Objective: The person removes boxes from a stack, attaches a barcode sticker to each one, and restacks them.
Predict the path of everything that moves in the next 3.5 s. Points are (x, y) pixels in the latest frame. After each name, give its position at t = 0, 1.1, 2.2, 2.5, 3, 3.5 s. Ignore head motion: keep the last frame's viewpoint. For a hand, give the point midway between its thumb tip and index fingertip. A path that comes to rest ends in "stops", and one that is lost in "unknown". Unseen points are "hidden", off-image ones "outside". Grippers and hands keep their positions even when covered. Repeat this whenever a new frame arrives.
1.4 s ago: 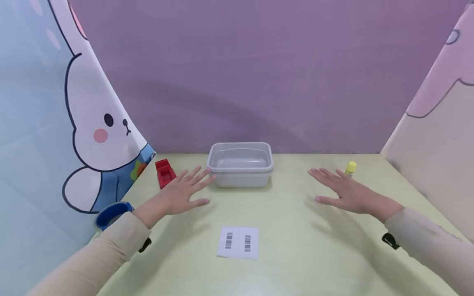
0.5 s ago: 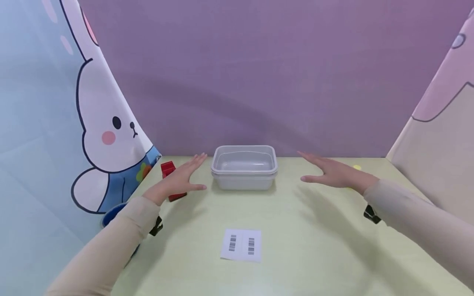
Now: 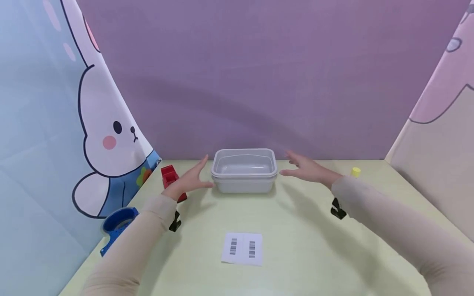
white plastic box: (244, 165) (244, 163) (244, 163) (244, 158) (261, 143) (282, 144)
white plastic box: (245, 186) (245, 186) (245, 186) (246, 186) (243, 177) (242, 176)
left hand: (210, 169) (220, 171) (220, 173) (219, 172) stops
right hand: (282, 160) (271, 163) (273, 161) (275, 154) (294, 139) (315, 140)

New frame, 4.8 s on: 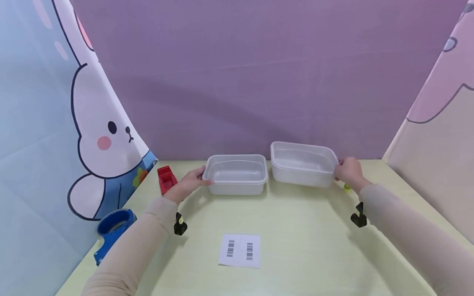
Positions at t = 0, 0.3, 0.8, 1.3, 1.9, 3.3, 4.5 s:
white plastic box: (304, 164) (303, 170) stops
left hand: (208, 173) (208, 173) (209, 173) (207, 173) (204, 167) (229, 205) (237, 240)

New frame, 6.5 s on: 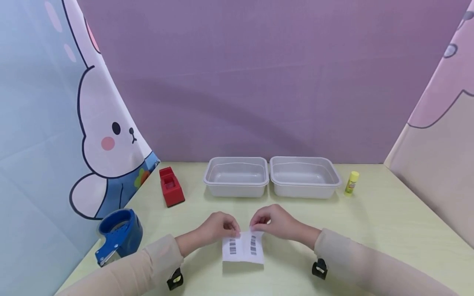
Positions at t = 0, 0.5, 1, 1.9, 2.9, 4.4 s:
white barcode sticker: (253, 245) (248, 227) (244, 210) (234, 194) (235, 193) (241, 191)
white barcode sticker: (233, 246) (230, 254) stops
left hand: (238, 235) (235, 240) (235, 222) (225, 200) (225, 195) (231, 194)
right hand: (249, 230) (255, 215) (254, 204) (242, 199) (242, 193) (243, 194)

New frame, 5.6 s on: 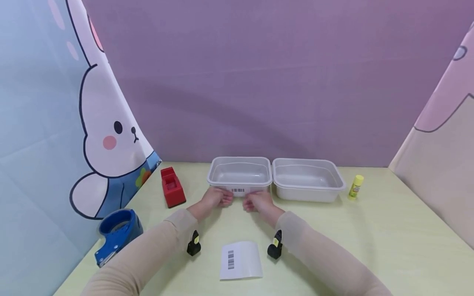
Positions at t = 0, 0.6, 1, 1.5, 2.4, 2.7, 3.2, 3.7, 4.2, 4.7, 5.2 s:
white barcode sticker: (231, 260) (231, 260) (231, 260) (231, 260) (234, 256) (234, 255) (233, 257) (233, 253) (247, 235) (270, 216) (282, 203)
left hand: (228, 196) (224, 205) (229, 234) (228, 250) (230, 244) (233, 242) (234, 240) (229, 241) (228, 244) (250, 230) (273, 212)
right hand: (244, 197) (249, 204) (248, 215) (240, 235) (238, 243) (239, 243) (238, 243) (239, 240) (256, 228) (279, 214) (292, 208)

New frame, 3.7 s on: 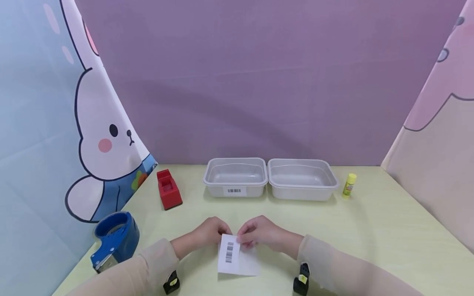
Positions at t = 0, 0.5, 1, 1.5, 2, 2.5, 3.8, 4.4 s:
white barcode sticker: (230, 252) (244, 235) (267, 216) (278, 202) (293, 203) (303, 201) (302, 195) (305, 195)
white sticker backing sheet: (244, 259) (234, 260) (245, 257) stops
left hand: (226, 241) (225, 244) (246, 229) (269, 210) (282, 203) (291, 201) (287, 198) (295, 194)
right hand: (236, 240) (253, 227) (275, 213) (287, 206) (298, 204) (307, 202) (308, 194) (309, 194)

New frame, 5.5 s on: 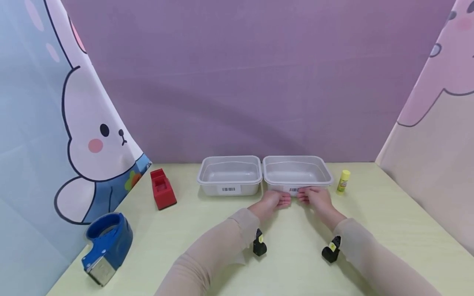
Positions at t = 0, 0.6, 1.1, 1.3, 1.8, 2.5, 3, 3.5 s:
left hand: (287, 196) (286, 196) (287, 196) (286, 197) (276, 197) (262, 188) (221, 168) (199, 166)
right hand: (301, 191) (302, 197) (301, 198) (301, 197) (312, 195) (325, 167) (326, 159) (326, 163)

